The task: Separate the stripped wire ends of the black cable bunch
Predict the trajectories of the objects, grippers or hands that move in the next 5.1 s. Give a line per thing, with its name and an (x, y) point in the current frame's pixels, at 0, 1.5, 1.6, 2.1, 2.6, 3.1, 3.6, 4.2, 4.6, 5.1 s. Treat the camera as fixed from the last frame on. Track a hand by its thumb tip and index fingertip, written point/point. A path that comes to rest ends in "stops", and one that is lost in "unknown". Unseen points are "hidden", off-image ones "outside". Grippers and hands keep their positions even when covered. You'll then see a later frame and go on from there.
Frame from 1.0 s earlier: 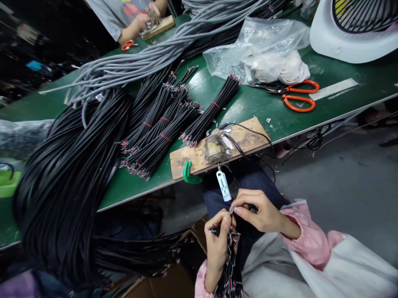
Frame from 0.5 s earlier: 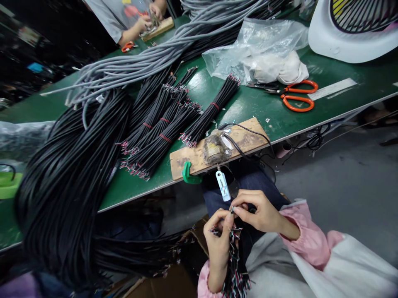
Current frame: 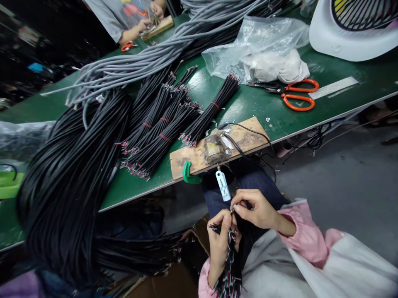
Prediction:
black cable bunch with stripped wire ends: (230, 261) (231, 256) (228, 257) (223, 250) (225, 239) (223, 245) (236, 251) (230, 258) (234, 259) (229, 258)
left hand: (229, 214)/(233, 229) (231, 213)/(234, 222) (231, 215)/(235, 224) (227, 217)/(225, 220) (227, 206)/(225, 210) (227, 211)/(227, 219) (241, 216)/(238, 216) (228, 217)/(231, 227) (238, 219)/(236, 232) (228, 213)/(229, 225)
right hand: (234, 206)/(232, 210) (234, 207)/(235, 213) (233, 211)/(234, 214) (220, 176)/(219, 190) (221, 173)/(217, 191) (230, 186)/(228, 197) (226, 216)/(230, 216) (224, 209)/(233, 218) (226, 214)/(242, 219) (228, 210)/(231, 215)

